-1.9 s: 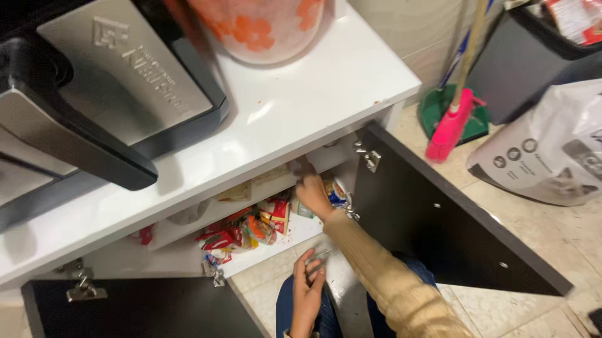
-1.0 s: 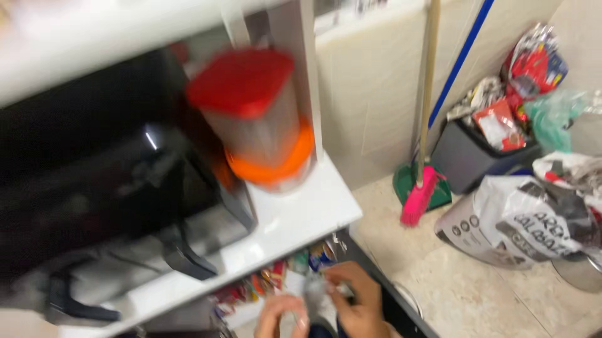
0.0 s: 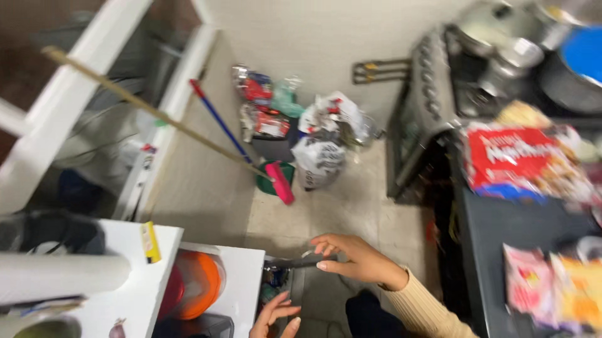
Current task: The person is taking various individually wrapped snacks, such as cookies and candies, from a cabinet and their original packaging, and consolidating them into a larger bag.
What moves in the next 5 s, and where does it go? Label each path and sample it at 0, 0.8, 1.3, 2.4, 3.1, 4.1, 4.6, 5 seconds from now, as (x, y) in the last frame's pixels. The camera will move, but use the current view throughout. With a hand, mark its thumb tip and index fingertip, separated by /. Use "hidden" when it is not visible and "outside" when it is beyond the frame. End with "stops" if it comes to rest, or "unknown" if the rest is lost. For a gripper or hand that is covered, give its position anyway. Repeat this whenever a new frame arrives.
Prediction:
small dark soda bottle with blue cap: hidden outside outside outside (508, 297) (282, 319) (282, 326) (290, 329)
small dark soda bottle with blue cap: hidden outside outside outside (496, 279) (304, 286) (292, 297) (280, 294)
small dark soda bottle with blue cap: hidden outside outside outside (562, 308) (308, 271) (297, 287) (290, 287)
left hand: (298, 317)/(288, 293) outside outside outside (501, 322)/(501, 264) (309, 310)/(280, 294) (294, 322)/(279, 315) (294, 322)/(283, 325)
right hand: (321, 266)/(311, 246) outside outside outside (492, 301)/(513, 271) (307, 299)/(297, 275) (295, 302)/(290, 287) (286, 298)/(283, 286)

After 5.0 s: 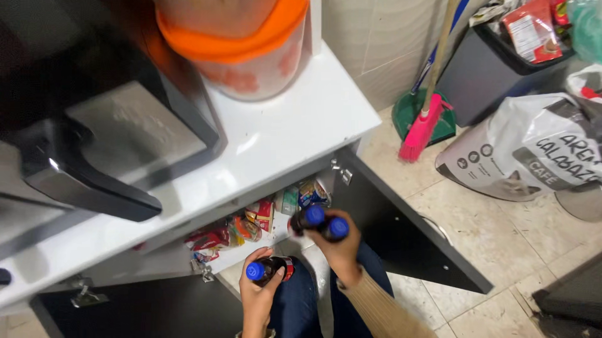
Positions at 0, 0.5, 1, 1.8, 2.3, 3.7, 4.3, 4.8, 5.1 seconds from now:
small dark soda bottle with blue cap: (269, 270) (271, 291) (284, 216) (255, 257) (267, 241) (282, 172) stops
small dark soda bottle with blue cap: (308, 219) (297, 175) (293, 210) (287, 262) hidden (265, 309) (258, 289) (207, 235) (192, 219)
small dark soda bottle with blue cap: (334, 228) (311, 174) (300, 181) hidden hidden (298, 164) stops
left hand: (283, 270)/(267, 252) (287, 291)/(273, 275) (293, 220)/(269, 199) (263, 251)/(239, 236) (279, 240)/(251, 220) (211, 326)/(206, 314) (225, 318)/(221, 311) (201, 262)/(194, 250) (201, 234)/(182, 225)
right hand: (308, 232)/(324, 216) (301, 175)/(313, 168) (289, 177)/(303, 170) (284, 178)/(299, 170) (273, 250)/(267, 229) (263, 328)/(256, 307) (250, 315)/(251, 292) (207, 256)/(190, 242) (190, 234)/(179, 224)

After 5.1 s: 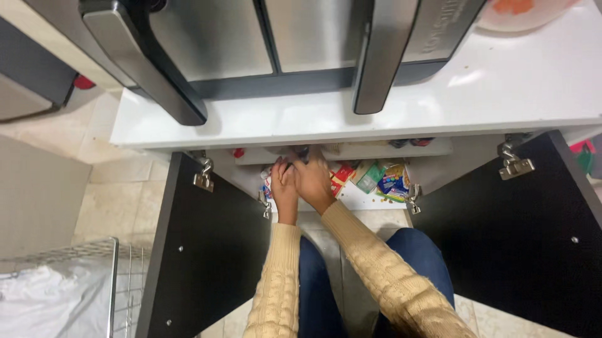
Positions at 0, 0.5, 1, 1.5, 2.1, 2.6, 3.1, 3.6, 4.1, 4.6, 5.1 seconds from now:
left hand: (293, 172)/(280, 157) (308, 150)/(296, 146) (302, 150)/(297, 153) (381, 199)/(378, 190) (494, 172)/(519, 112) (482, 172)/(504, 111) unknown
right hand: (293, 167)/(287, 153) (321, 181)/(312, 161) (335, 197)/(334, 172) (450, 173)/(493, 154) (541, 172)/(579, 106) outside unknown

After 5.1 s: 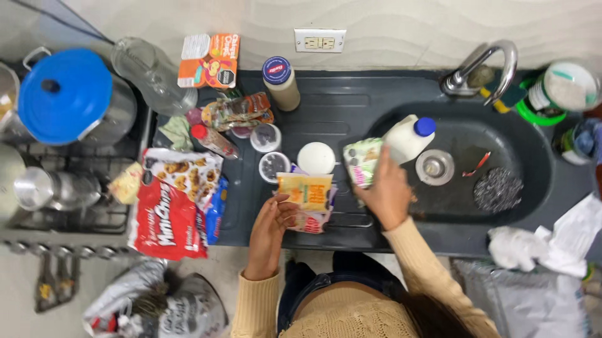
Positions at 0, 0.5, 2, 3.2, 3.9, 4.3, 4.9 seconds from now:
green and white snack bag: (365, 164) (264, 210) (233, 219) (235, 231) (236, 227) stops
left hand: (274, 205)/(286, 197) (209, 223)/(204, 206) (221, 219)/(216, 200) (205, 228)/(202, 211) (210, 230)/(202, 207) (209, 223)/(204, 196) (203, 220)/(198, 199)
right hand: (356, 188)/(386, 146) (256, 238)/(290, 200) (219, 226)/(218, 217) (231, 225)/(231, 225) (230, 230)/(229, 231) (227, 222)/(237, 223) (232, 222)/(236, 231)

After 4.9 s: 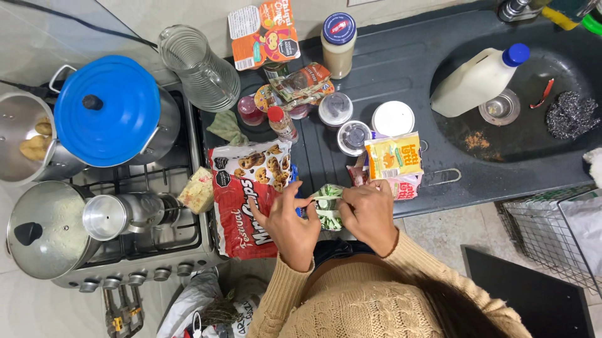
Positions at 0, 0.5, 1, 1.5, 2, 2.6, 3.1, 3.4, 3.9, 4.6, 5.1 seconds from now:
green and white snack bag: (328, 207) (326, 200) (333, 203) (338, 222) (339, 225) (332, 230) (330, 232) (332, 229) (336, 223) (331, 204) (325, 195)
left hand: (307, 205)/(301, 184) (314, 194)/(310, 176) (336, 218)/(342, 186) (337, 236)/(346, 214) (342, 237)/(334, 217) (320, 216)/(321, 200) (313, 218)/(323, 198) (317, 220)/(327, 190) (322, 210)/(316, 177) (313, 192)/(305, 167) (325, 210)/(330, 189)
right hand: (341, 201)/(347, 209) (332, 208)/(337, 205) (338, 211)/(346, 208) (346, 230)/(351, 228) (348, 242)/(352, 238) (334, 211)/(325, 205) (325, 213)/(327, 213) (325, 208)/(327, 206) (335, 198)/(335, 200) (330, 183)/(333, 188) (330, 175)/(330, 171)

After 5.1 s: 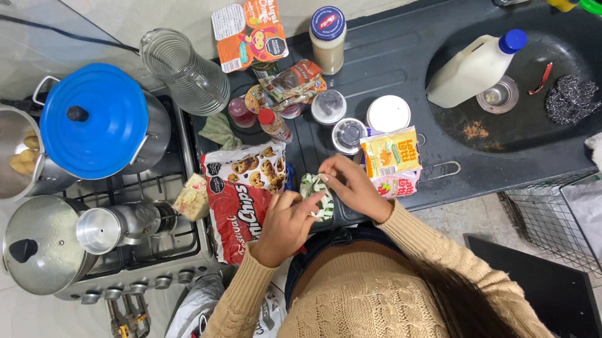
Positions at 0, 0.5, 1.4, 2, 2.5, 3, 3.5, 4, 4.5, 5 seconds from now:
green and white snack bag: (317, 198) (320, 201) (329, 198) (304, 187) (305, 189) (308, 189) (317, 193) (316, 179) (302, 179) (311, 179)
left hand: (318, 214)/(322, 192) (320, 209)/(312, 177) (298, 217)/(292, 198) (289, 199)/(284, 180) (284, 176)/(271, 156) (288, 175)/(281, 150) (320, 203)/(320, 178) (300, 189)/(296, 187) (275, 172)/(265, 157) (291, 174)/(290, 162)
right hand: (322, 177)/(322, 173) (327, 204)/(331, 207) (360, 176)/(363, 178) (319, 195)/(306, 184) (317, 215)/(320, 215) (318, 189)/(319, 192) (317, 195)/(319, 195) (334, 206)/(338, 204) (336, 213)/(334, 202) (335, 204)/(332, 184)

